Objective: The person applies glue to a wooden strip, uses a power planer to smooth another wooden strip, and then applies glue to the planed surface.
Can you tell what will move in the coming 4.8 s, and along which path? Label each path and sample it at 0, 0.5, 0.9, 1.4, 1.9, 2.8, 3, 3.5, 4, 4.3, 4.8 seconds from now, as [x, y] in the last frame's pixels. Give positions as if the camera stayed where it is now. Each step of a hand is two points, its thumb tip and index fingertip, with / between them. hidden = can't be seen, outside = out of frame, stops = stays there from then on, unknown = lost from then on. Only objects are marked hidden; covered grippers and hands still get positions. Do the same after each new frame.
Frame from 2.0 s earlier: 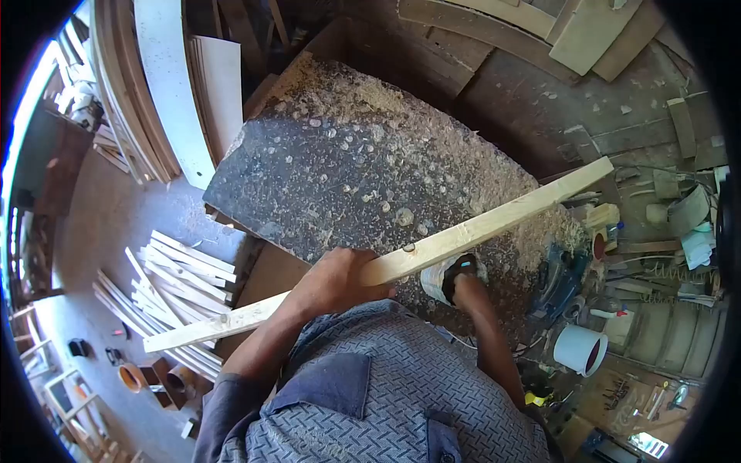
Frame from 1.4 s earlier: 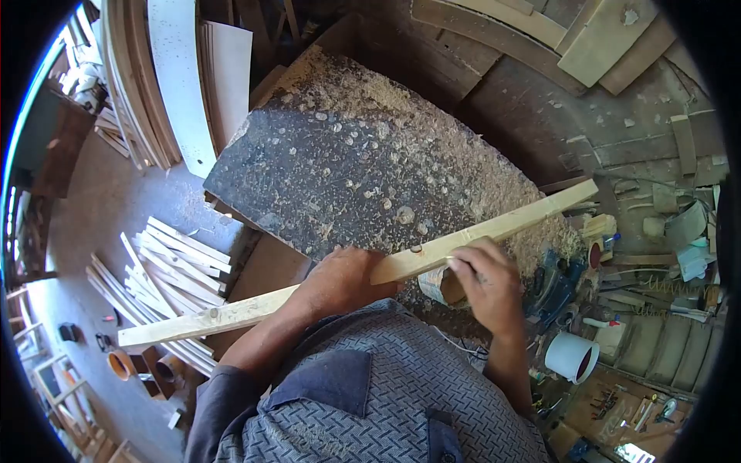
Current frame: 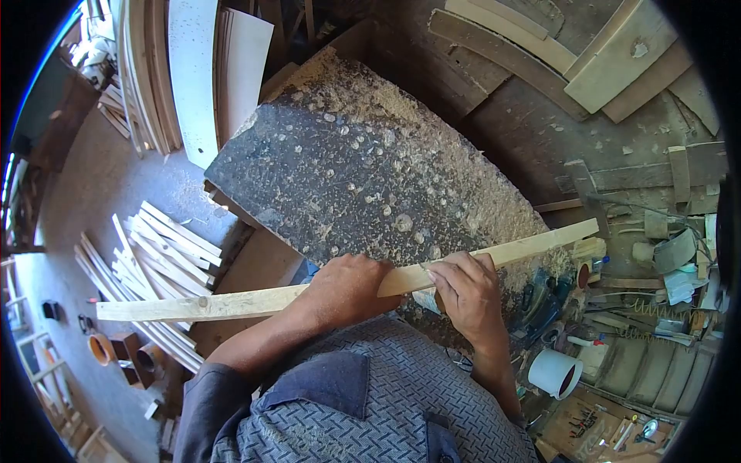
long pale wooden strip: [376, 284] [381, 283] [382, 282] [378, 287] [380, 285] [380, 281] [380, 282] [380, 283] [382, 283] [384, 282] [395, 264]
right hand: [435, 275]/[434, 267] [446, 275]/[445, 266] [447, 275]/[448, 265] [437, 279]/[435, 270] [442, 276]/[443, 267] [420, 299]/[437, 257] [423, 300]/[436, 255] [426, 305]/[427, 260] [436, 297]/[434, 254] [461, 283]/[465, 247] [456, 297]/[462, 284]

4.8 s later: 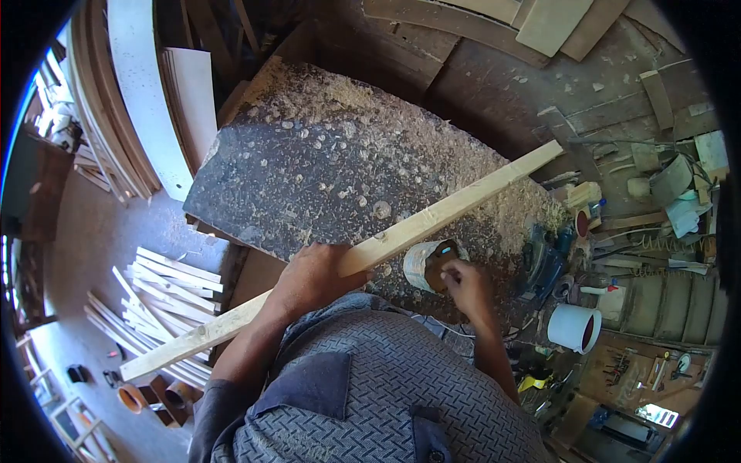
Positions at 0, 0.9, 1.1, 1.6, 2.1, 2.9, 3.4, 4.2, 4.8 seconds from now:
long pale wooden strip: [365, 255] [367, 265] [365, 266] [363, 270] [364, 272] [365, 274] [363, 273] [364, 263] [361, 233]
small white glue bottle: hidden [450, 269] [445, 273] [428, 268] [435, 268] [433, 268] [439, 266] [463, 257] [442, 270]
left hand: [367, 278]/[349, 262] [376, 284]/[359, 271] [375, 285]/[359, 272] [375, 287]/[359, 272] [379, 289]/[361, 271] [380, 290]/[361, 275] [379, 290]/[360, 274] [373, 281]/[358, 261] [353, 253]/[344, 235]
right hand: [444, 274]/[448, 259] [456, 269]/[461, 254] [446, 273]/[448, 246] [425, 274]/[432, 262] [433, 272]/[440, 266] [430, 273]/[436, 264] [435, 270]/[443, 264] [459, 268]/[466, 255] [440, 275]/[443, 259]

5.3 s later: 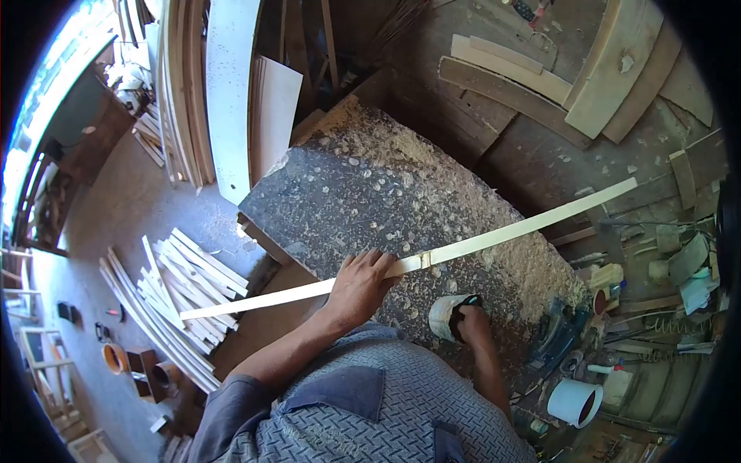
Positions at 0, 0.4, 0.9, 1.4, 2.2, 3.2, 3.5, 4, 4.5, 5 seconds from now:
long pale wooden strip: [405, 265] [412, 260] [405, 267] [330, 279] [152, 300] [135, 236] [131, 250] [149, 330] [247, 358] [373, 369]
worn white cup of sawdust: [453, 317] [453, 317] [457, 325] [434, 329] [193, 284] [232, 226] [236, 231] stops
left hand: [396, 281]/[393, 263] [394, 277]/[395, 253] [398, 287]/[395, 260] [329, 310]/[317, 288] [146, 319]/[144, 310] [153, 310]/[151, 314] [145, 310]/[142, 311] [143, 359]/[139, 355] [216, 409]/[205, 399] [349, 436]/[339, 424]
right hand: [460, 321]/[461, 315] [460, 321]/[460, 312] [478, 332]/[483, 329] [463, 325]/[462, 325] [231, 281]/[235, 281] [237, 234]/[245, 232] [235, 239]/[246, 236] [291, 357]/[294, 356] [335, 445]/[336, 445] [388, 438]/[387, 437]

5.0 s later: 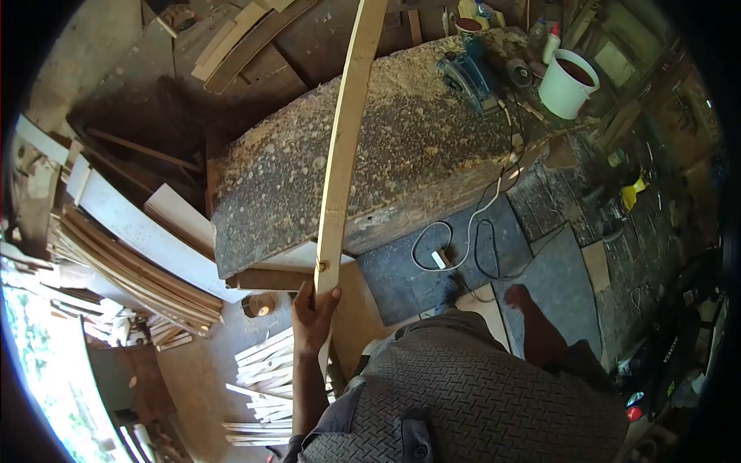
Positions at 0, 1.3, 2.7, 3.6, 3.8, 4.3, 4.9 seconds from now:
long pale wooden strip: [331, 237] [337, 181] [361, 167] [341, 163] stops
blue power planer: [470, 79] [470, 79] [470, 79] [465, 76] [463, 75] [462, 74] [391, 92]
left hand: [337, 289]/[328, 290] [304, 206]/[297, 203] [340, 154]/[342, 135] [366, 232]/[357, 225] [376, 244]/[370, 241] [360, 204]/[357, 204] [344, 231]/[341, 232]
right hand: [502, 297]/[501, 298] [502, 258]/[501, 262] [541, 177]/[542, 173] [459, 60]/[468, 65] [458, 60]/[466, 65] [457, 57]/[464, 63] [384, 73]/[393, 85]

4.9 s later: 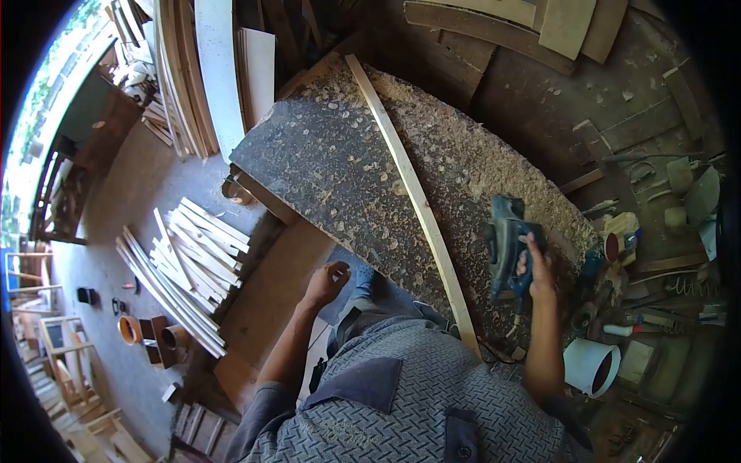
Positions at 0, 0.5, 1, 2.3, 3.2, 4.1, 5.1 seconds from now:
long pale wooden strip: [418, 197] [418, 197] [418, 197] [419, 208] [420, 225] [419, 201] [412, 180]
blue power planer: [512, 247] [464, 224] [432, 212] [552, 374] [492, 387] [469, 306] [439, 228]
left hand: [349, 275]/[347, 269] [340, 254]/[339, 250] [341, 241]/[342, 238] [445, 286]/[459, 280] [441, 233]/[430, 216] [437, 219]/[434, 217] [486, 344]/[492, 338]
right hand: [530, 234]/[521, 241] [493, 204]/[476, 224] [444, 190]/[441, 215] [583, 375]/[565, 381] [502, 408]/[498, 409] [483, 315]/[476, 329] [445, 206]/[446, 228]

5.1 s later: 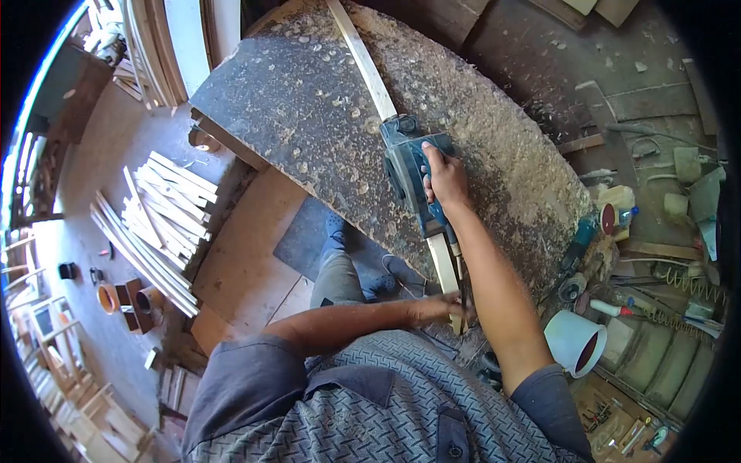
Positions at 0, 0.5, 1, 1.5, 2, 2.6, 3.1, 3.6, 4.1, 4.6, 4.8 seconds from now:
long pale wooden strip: [388, 116] [412, 180] [410, 167] [388, 115] [404, 160] [380, 105] [368, 75] [358, 82] [405, 166] [426, 186] [424, 187]
blue power planer: [417, 171] [390, 116] [379, 93] [396, 128] [374, 80] [353, 39] [333, 6] [398, 62] [533, 370] [525, 368] [499, 356]
left hand: [467, 312]/[473, 303] [413, 256]/[410, 236] [437, 253]/[453, 245] [440, 321]/[451, 313] [445, 317]/[453, 311] [406, 186]/[406, 159] [394, 184]/[400, 162] [331, 171]/[332, 164] [444, 318]/[460, 314] [447, 235]/[453, 216] [437, 188]/[431, 164]
right hand: [425, 144]/[425, 171] [394, 80]/[398, 109] [382, 59]/[389, 87] [406, 107]/[408, 134] [379, 49]/[384, 73] [356, 11]/[361, 31] outside [409, 55]/[417, 71] [554, 372]/[550, 375] [529, 384]/[527, 385] [498, 377]/[501, 377]

